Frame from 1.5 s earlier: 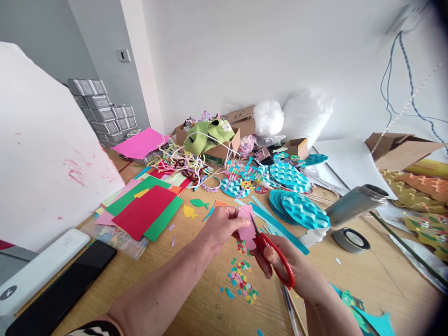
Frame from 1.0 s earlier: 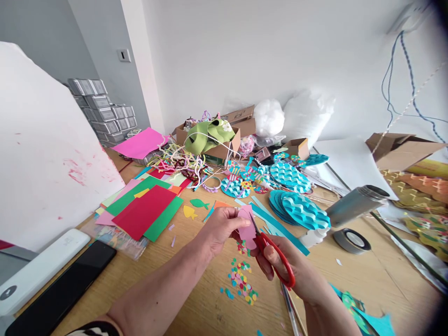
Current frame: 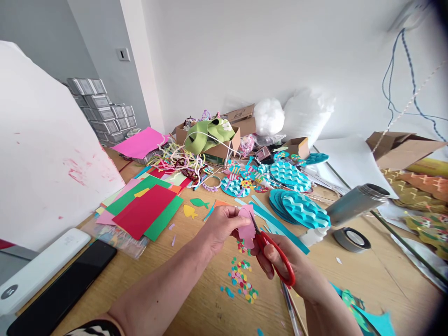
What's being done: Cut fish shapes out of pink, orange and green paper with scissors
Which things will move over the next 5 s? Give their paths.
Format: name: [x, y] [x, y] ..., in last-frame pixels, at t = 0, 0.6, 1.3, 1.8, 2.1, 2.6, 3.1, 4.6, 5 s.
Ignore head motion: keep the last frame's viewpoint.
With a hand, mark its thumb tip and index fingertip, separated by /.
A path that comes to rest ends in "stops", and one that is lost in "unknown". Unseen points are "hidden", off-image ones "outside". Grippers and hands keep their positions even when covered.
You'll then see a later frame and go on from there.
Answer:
right hand: [265, 245]/[257, 259] [265, 248]/[255, 259] [263, 249]/[257, 261] [262, 252]/[258, 262] [261, 250]/[257, 260] [261, 253]/[257, 263] [262, 255]/[258, 262] [267, 248]/[257, 261] [265, 249]/[257, 261]

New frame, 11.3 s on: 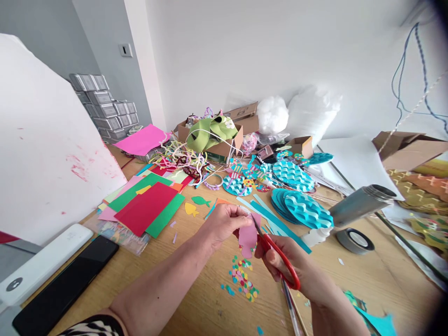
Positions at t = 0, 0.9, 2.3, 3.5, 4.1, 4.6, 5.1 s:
red-handled scissors: [274, 253] [274, 253] [275, 253] [278, 254] [287, 264] [319, 287] [352, 311]
pink paper fish cutout: [249, 236] [248, 237] [249, 239] [247, 237] [253, 240] [269, 256] [257, 234]
left hand: [255, 221]/[251, 224] [254, 222]/[251, 224] [255, 224]/[251, 226] [255, 225]/[251, 226] [266, 234]/[259, 235] [284, 264]/[277, 260] [268, 246]/[261, 231]
right hand: [265, 251]/[257, 260] [264, 253]/[258, 260] [266, 252]/[261, 263] [269, 253]/[264, 262] [275, 262]/[274, 274] unknown

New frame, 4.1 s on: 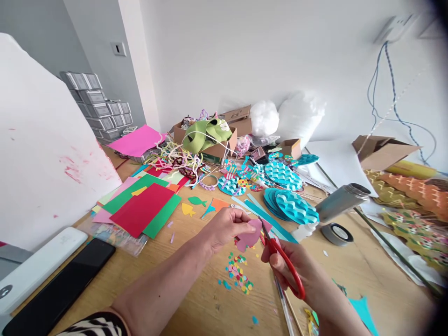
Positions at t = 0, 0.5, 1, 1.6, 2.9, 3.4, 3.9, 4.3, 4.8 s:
red-handled scissors: [279, 257] [307, 275] [335, 294] [325, 270] [254, 239] [255, 241] [255, 241] [254, 237] [255, 237]
pink paper fish cutout: [249, 236] [264, 250] [252, 230] [252, 230] [233, 195] [238, 201] [234, 199] stops
left hand: [261, 230]/[254, 231] [277, 256]/[270, 253] [263, 241]/[256, 227] [259, 239]/[256, 237] [238, 198]/[238, 203] [245, 204]/[243, 210] [243, 204]/[243, 209] [242, 201]/[242, 206] [246, 202]/[245, 208]

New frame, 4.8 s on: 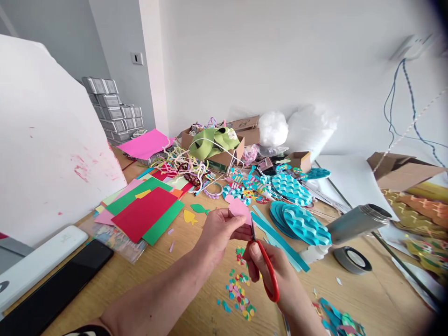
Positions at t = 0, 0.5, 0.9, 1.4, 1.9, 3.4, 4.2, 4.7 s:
red-handled scissors: [260, 257] [260, 256] [261, 257] [260, 257] [261, 257] [260, 259] [268, 272] [268, 272]
pink paper fish cutout: [239, 209] [238, 209] [239, 210] [239, 211] [238, 211] [241, 207] [246, 220] [247, 220]
left hand: [252, 217]/[251, 222] [251, 216]/[250, 221] [252, 217]/[251, 222] [251, 216]/[251, 221] [251, 217]/[252, 222] [245, 212]/[243, 216] [249, 227]/[246, 229] [249, 227]/[245, 229]
right hand: [245, 243]/[249, 266] [246, 243]/[248, 263] [247, 243]/[248, 264] [246, 243]/[249, 264] [247, 243]/[250, 264] [245, 253]/[248, 270] [256, 274]/[259, 286] [257, 276]/[260, 287]

